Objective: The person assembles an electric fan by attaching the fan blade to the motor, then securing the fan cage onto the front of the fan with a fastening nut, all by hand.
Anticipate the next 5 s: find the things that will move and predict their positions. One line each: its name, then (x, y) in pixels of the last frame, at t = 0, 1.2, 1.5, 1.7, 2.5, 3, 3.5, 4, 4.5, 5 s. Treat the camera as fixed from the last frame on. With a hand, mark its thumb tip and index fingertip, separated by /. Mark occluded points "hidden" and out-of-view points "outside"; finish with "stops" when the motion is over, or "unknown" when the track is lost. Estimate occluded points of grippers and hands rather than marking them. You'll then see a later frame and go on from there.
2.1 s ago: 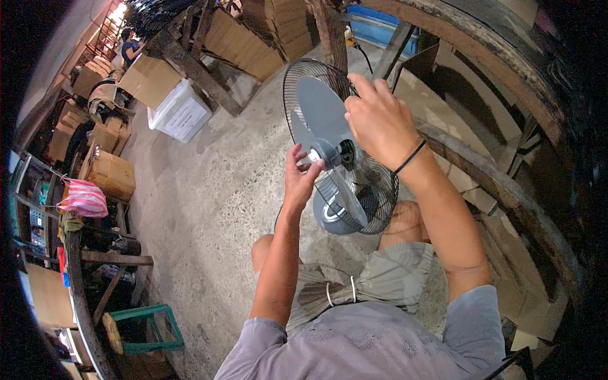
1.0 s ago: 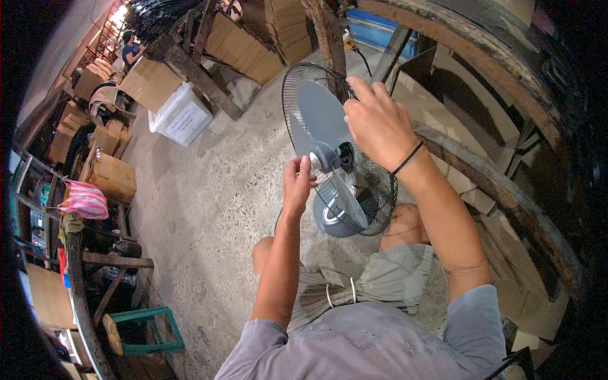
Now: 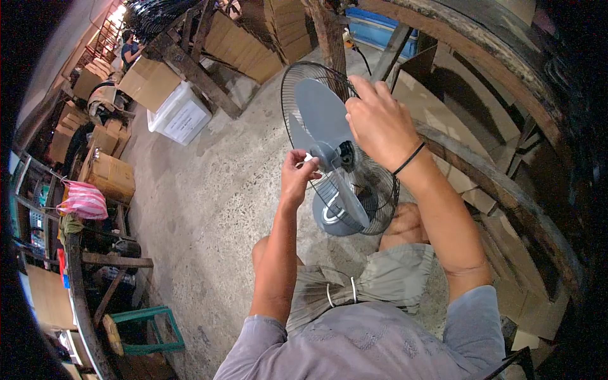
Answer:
white round blade nut: (310, 159) (285, 195) (286, 193) (288, 191) (293, 187) (311, 162) stops
electric fan with gray blades: (339, 155) (317, 159) (316, 159) (317, 158) (314, 160) (317, 159) (323, 156) (337, 155) (352, 153) (346, 152)
left hand: (314, 159)/(307, 154) (270, 196)/(282, 190) (271, 193)/(283, 188) (273, 191)/(288, 185) (283, 191)/(293, 181) (318, 170)/(307, 160) (318, 169)/(311, 157) (314, 163)/(313, 160) (312, 162)/(310, 159) (307, 157)/(310, 169)

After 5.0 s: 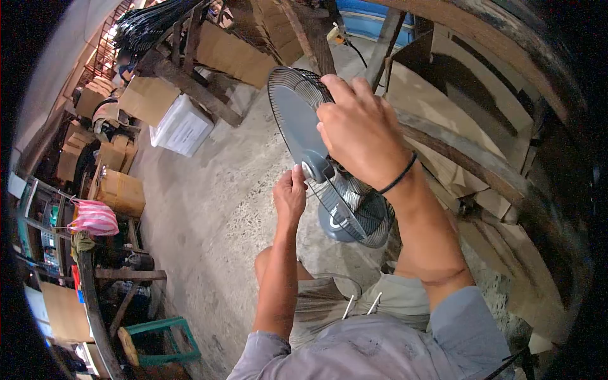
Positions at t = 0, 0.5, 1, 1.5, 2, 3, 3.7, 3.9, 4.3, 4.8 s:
left hand: (298, 167)/(304, 179) (303, 172)/(304, 169) (295, 168)/(298, 170) (289, 170)/(301, 174) (280, 172)/(302, 182) (304, 166)/(305, 175) stops

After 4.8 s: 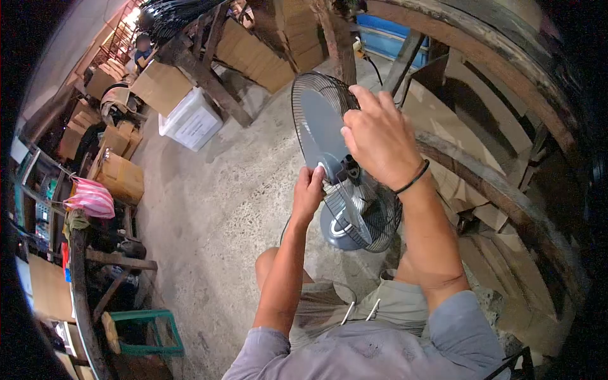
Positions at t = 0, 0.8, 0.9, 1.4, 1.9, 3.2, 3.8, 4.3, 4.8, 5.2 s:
white round blade nut: (321, 170) (329, 170) stops
left hand: (320, 169)/(320, 176) (326, 184)/(319, 171) (325, 183)/(317, 170) (328, 186)/(321, 170) (327, 178)/(321, 167) (330, 170)/(329, 170) (327, 176)/(321, 167) stops
right hand: (354, 128)/(358, 128) (357, 134)/(352, 99) (335, 152)/(328, 114) (342, 177)/(357, 161) (340, 171)/(354, 172) stops

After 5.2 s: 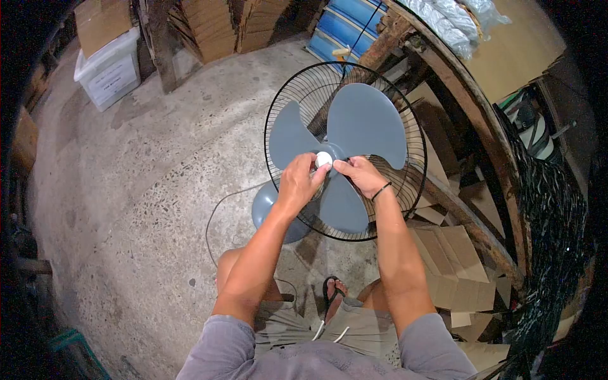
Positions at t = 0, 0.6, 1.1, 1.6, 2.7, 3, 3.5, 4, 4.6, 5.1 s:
electric fan with gray blades: (339, 157) (339, 156) (339, 155) (340, 156) (339, 156) (339, 156) (340, 156) (336, 160) (327, 162) (327, 162)
left hand: (326, 169)/(315, 157) (327, 167)/(315, 158) (326, 164)/(314, 162) (326, 162)/(314, 162) (328, 166)/(319, 159) (327, 165)/(318, 158) (326, 163)/(315, 158) (320, 190)/(302, 174) outside unknown
right hand: (334, 164)/(334, 169) (333, 163)/(336, 170) (335, 161)/(337, 172) (333, 163)/(337, 170) (335, 163)/(337, 173) (334, 164)/(336, 168) (334, 163)/(335, 168) (342, 168)/(337, 172) (412, 349)/(411, 343) (390, 364)/(379, 347)

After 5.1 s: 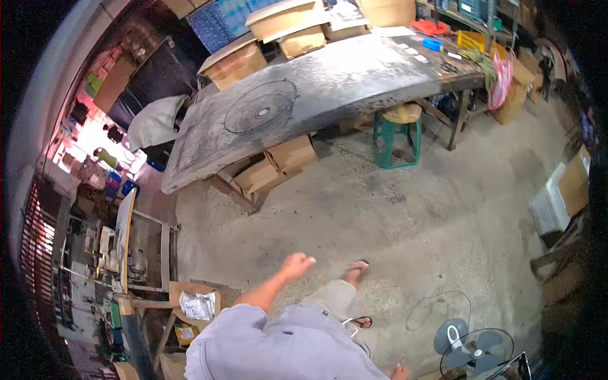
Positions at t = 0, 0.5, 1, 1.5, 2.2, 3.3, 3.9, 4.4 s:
black wire front fan cage: (260, 108) (260, 108) (261, 72) (413, 166) (508, 309) (489, 348) stops
left hand: (311, 261)/(304, 262) (254, 135)/(249, 127) (240, 55)/(240, 60) (448, 147)/(446, 126) (531, 249)/(531, 247) (512, 326)/(514, 327) (510, 332)/(513, 334) (509, 333)/(513, 335)
right hand: (398, 357)/(401, 356) (382, 304)/(383, 307) (379, 226)/(387, 225) (440, 198)/(459, 208) outside/(446, 375) (449, 374)/(445, 375) (451, 374)/(450, 372) (447, 376)/outside

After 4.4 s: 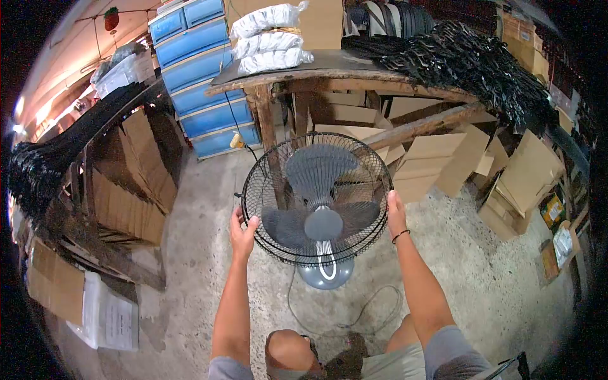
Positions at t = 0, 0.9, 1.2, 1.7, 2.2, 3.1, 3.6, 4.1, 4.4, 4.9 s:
black wire front fan cage: (319, 206) (322, 204) (325, 203) (334, 202) (330, 203) (333, 200) (331, 200) (332, 202) (333, 203) (320, 202)
left hand: (255, 218)/(243, 208) (259, 216)/(248, 206) (256, 216)/(242, 206) (309, 161)/(286, 125) (349, 167)/(324, 127) (345, 169)/(332, 129) (345, 171)/(330, 130) (346, 173)/(331, 130) (344, 173)/(332, 130) (240, 198)/(241, 199)
right hand: (393, 191)/(389, 188) (393, 190)/(389, 186) (393, 193)/(388, 188) (404, 216)/(400, 217) (369, 241)/(355, 238) (394, 208)/(395, 201) (382, 201)/(395, 186) (398, 182)/(392, 180) (398, 185)/(393, 184) (396, 199)/(391, 198)

